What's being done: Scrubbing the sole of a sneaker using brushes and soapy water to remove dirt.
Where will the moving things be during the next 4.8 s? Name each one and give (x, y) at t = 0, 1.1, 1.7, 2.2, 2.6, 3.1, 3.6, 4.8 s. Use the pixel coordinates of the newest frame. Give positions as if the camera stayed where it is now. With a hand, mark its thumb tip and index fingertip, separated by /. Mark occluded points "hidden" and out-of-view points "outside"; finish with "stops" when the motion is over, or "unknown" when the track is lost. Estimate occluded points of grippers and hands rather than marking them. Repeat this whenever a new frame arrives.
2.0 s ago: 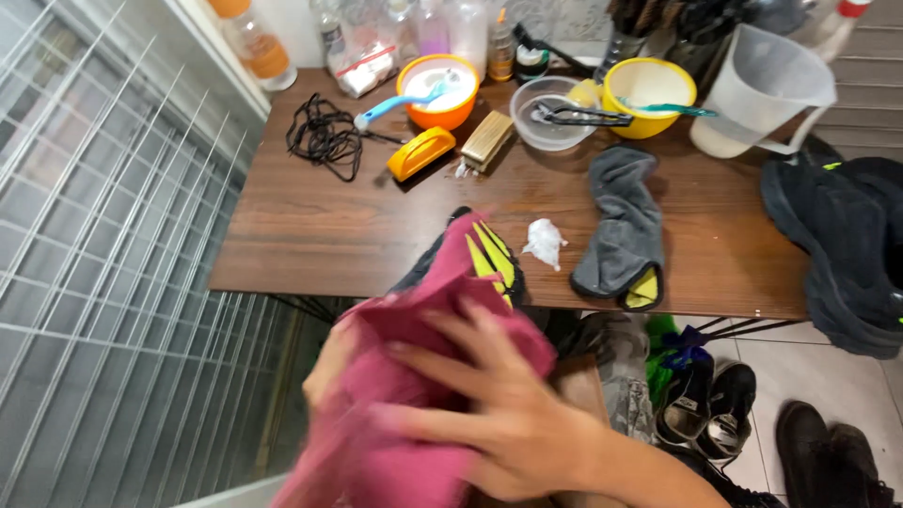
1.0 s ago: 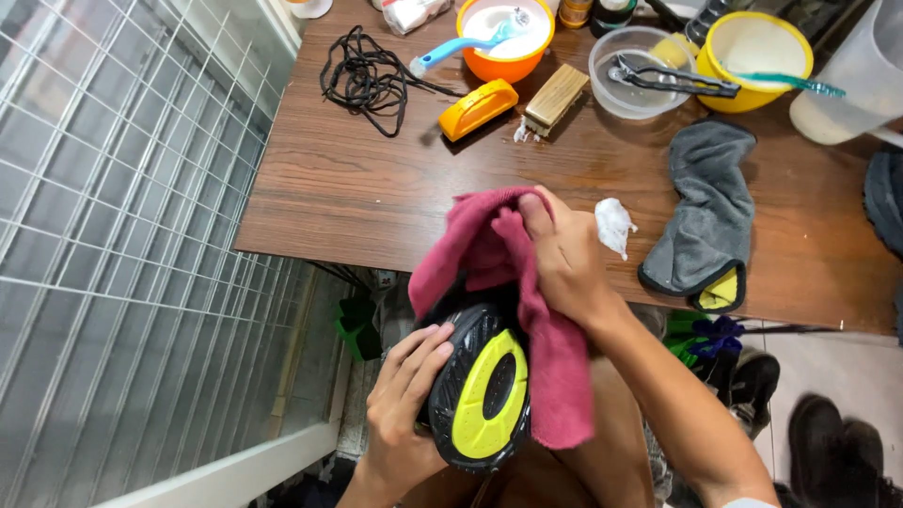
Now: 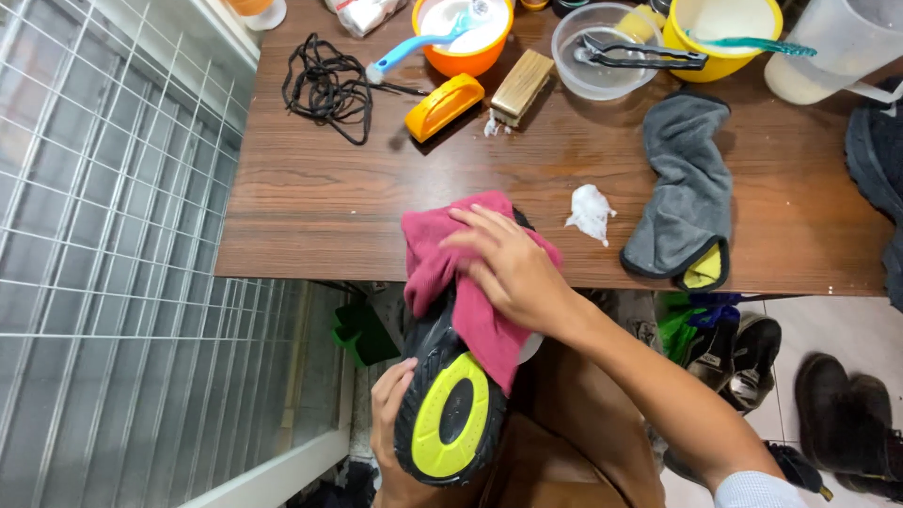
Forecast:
black sneaker with neon yellow sole: (454, 370) hidden hidden hidden hidden (499, 317) (497, 332) (546, 328)
pink microfiber cloth: (473, 282) (473, 168) (517, 292) (614, 157) (661, 203) (731, 174) stops
gray cloth with yellow underside: (684, 190) (684, 190) (684, 190) (698, 178) (736, 157) (723, 77) stops
right hand: (463, 260)/(445, 246) (465, 186)/(468, 185) (549, 334)/(538, 324) (539, 224)/(548, 180) (668, 243)/(646, 224) (489, 321)/(541, 211) (531, 401)/(518, 278) (637, 77)/(639, 85)

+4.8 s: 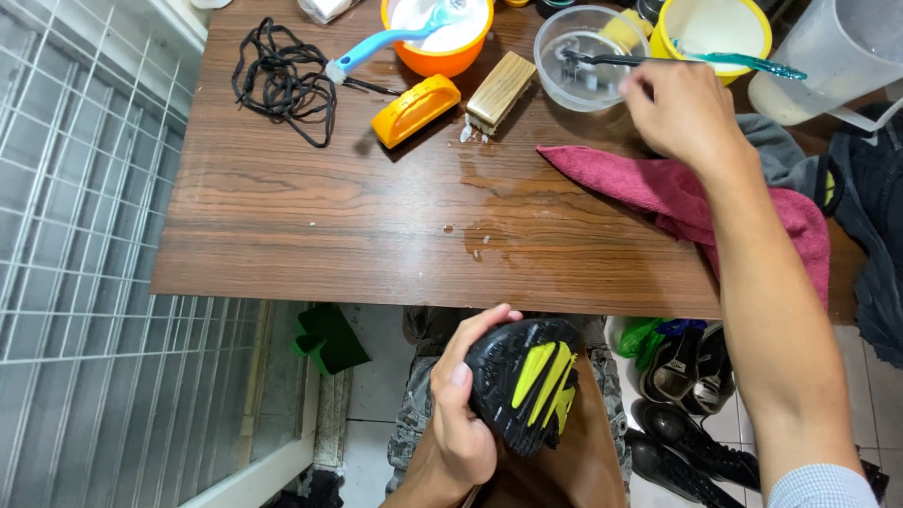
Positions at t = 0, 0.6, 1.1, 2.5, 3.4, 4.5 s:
black sneaker with neon yellow sole: (525, 384) (563, 394) (609, 428) (589, 425) (590, 400) (587, 401)
small black brush with white bristles: (618, 66) (671, 92) (653, 446) (616, 470) (634, 381) (634, 359)
left hand: (461, 365)/(514, 316) (520, 394)/(563, 344) (571, 423)/(614, 380) (549, 409)/(596, 383) (558, 339)/(601, 351) (552, 346)/(596, 351)
right hand: (627, 90)/(628, 99) (721, 99)/(712, 136) (666, 385)/(699, 403) (673, 385)/(678, 400) (672, 342)/(674, 352) (670, 341)/(674, 362)

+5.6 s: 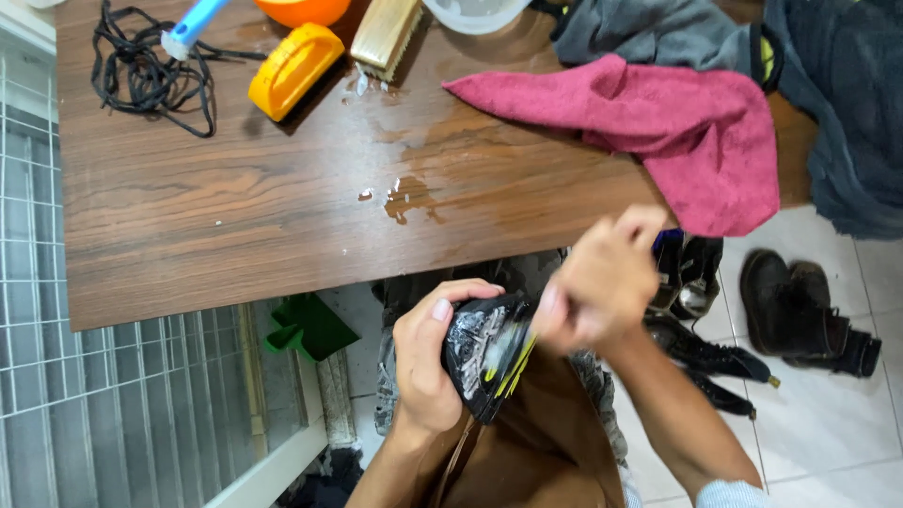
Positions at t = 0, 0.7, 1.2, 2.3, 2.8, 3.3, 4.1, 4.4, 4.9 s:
black sneaker with neon yellow sole: (488, 353) (484, 342) (480, 340) (482, 353) (483, 354) (482, 344) (466, 356) stops
small black brush with white bristles: (519, 339) (498, 381) (488, 396) (536, 307) (522, 335) (500, 366) (487, 343) (490, 312) (480, 316)
left hand: (439, 303)/(497, 297) (432, 296)/(492, 288) (432, 296)/(488, 287) (431, 303)/(487, 298) (431, 302)/(488, 296) (431, 295)/(484, 288) (412, 333)/(450, 302) (394, 346)/(429, 309) (396, 343)/(431, 305)
right hand: (576, 278)/(586, 297) (546, 305)/(555, 325) (528, 317)/(544, 332) (578, 277)/(580, 299) (569, 288)/(577, 311) (540, 303)/(554, 322) (523, 281)/(536, 306) (509, 272)/(525, 296) (496, 283)/(514, 306)

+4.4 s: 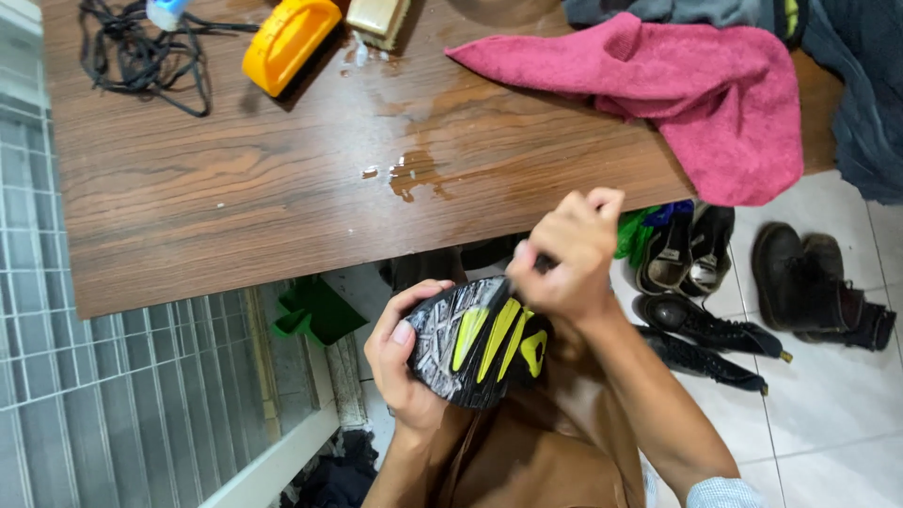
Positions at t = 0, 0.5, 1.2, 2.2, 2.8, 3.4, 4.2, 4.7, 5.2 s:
black sneaker with neon yellow sole: (477, 341) (475, 338) (469, 341) (466, 343) (457, 353) (449, 354) (455, 359) (463, 339) (467, 333)
small black brush with white bristles: (504, 292) (494, 296) (489, 302) (491, 308) (482, 329) (476, 331) (489, 309) (481, 354) (493, 333)
left hand: (407, 327)/(441, 290) (409, 324)/(443, 286) (401, 321)/(437, 282) (406, 340)/(431, 293) (403, 348)/(424, 298) (387, 360)/(412, 308) (396, 363)/(426, 313) (425, 325)/(447, 284) (422, 315)/(444, 276)
right hand: (523, 251)/(540, 275) (510, 262)/(529, 286) (516, 260)/(534, 288) (522, 271)/(531, 300) (520, 287)/(528, 313) (521, 278)/(531, 300) (518, 267)/(536, 293) (490, 308)/(516, 328) (506, 297)/(527, 316)

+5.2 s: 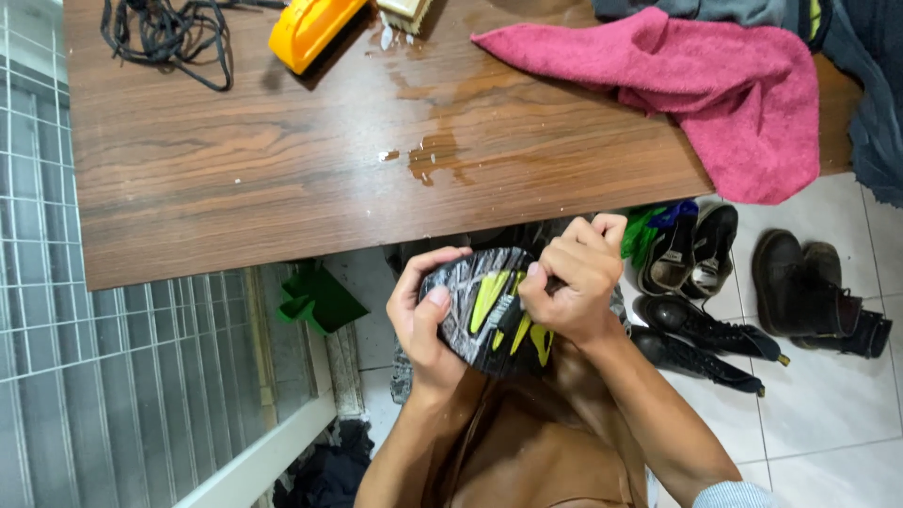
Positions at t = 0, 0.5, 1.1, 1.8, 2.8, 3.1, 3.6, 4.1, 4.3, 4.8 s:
black sneaker with neon yellow sole: (488, 310) (489, 308) (483, 304) (482, 315) (481, 322) (484, 318) (473, 328) (471, 324) (461, 319) (470, 314)
small black brush with white bristles: (511, 313) (511, 319) (483, 396) (528, 308) (515, 274) (519, 277) (515, 280) (487, 316) (475, 337) (488, 309)
left hand: (446, 291)/(465, 254) (443, 287)/(462, 249) (444, 291)/(463, 253) (424, 285)/(447, 247) (409, 303)/(441, 259) (411, 302)/(442, 259) (391, 314)/(430, 268) (395, 312)/(433, 268) (397, 302)/(431, 259) (401, 292)/(433, 255)
right hand: (526, 278)/(546, 298) (533, 286)/(548, 307) (514, 316)/(534, 333) (554, 259)/(574, 288) (537, 246)/(552, 276) (540, 244)/(550, 271) (543, 243)/(557, 272) (523, 260)/(535, 285) (504, 287)/(519, 310) (516, 264)/(531, 287)

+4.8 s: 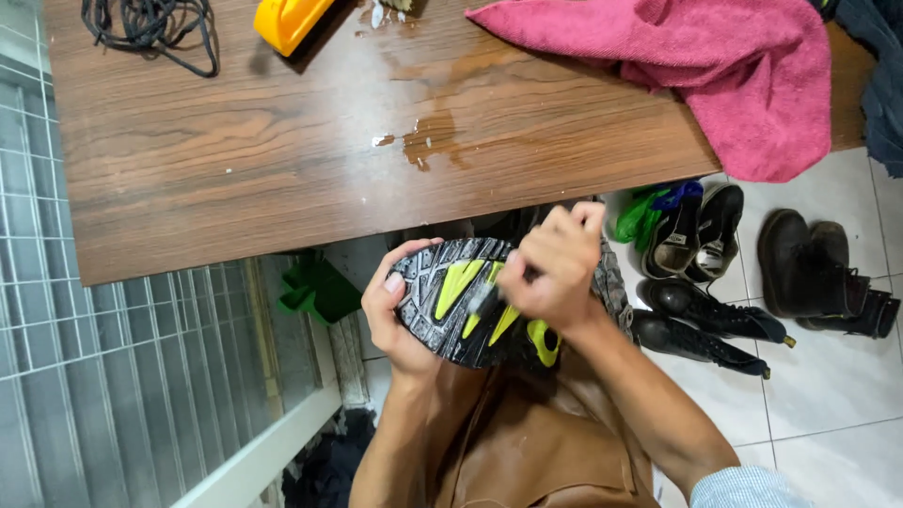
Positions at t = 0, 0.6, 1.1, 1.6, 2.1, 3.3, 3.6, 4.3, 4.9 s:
black sneaker with neon yellow sole: (468, 303) (457, 295) (463, 303) (475, 305) (481, 300) (465, 316) (464, 324) (492, 339) (496, 329)
small black brush with white bristles: (487, 298) (469, 355) outside hidden hidden (491, 363) (506, 347) (537, 293) (529, 281)
left hand: (397, 283)/(429, 243) (402, 280)/(430, 239) (401, 315)/(401, 243) (370, 306)/(400, 269) (388, 287)/(385, 252) (419, 344)/(409, 274) (421, 351)/(413, 278) (414, 367)/(414, 290) (407, 363)/(415, 288)
right hand: (515, 251)/(531, 274) (474, 306)/(514, 320) outside unknown

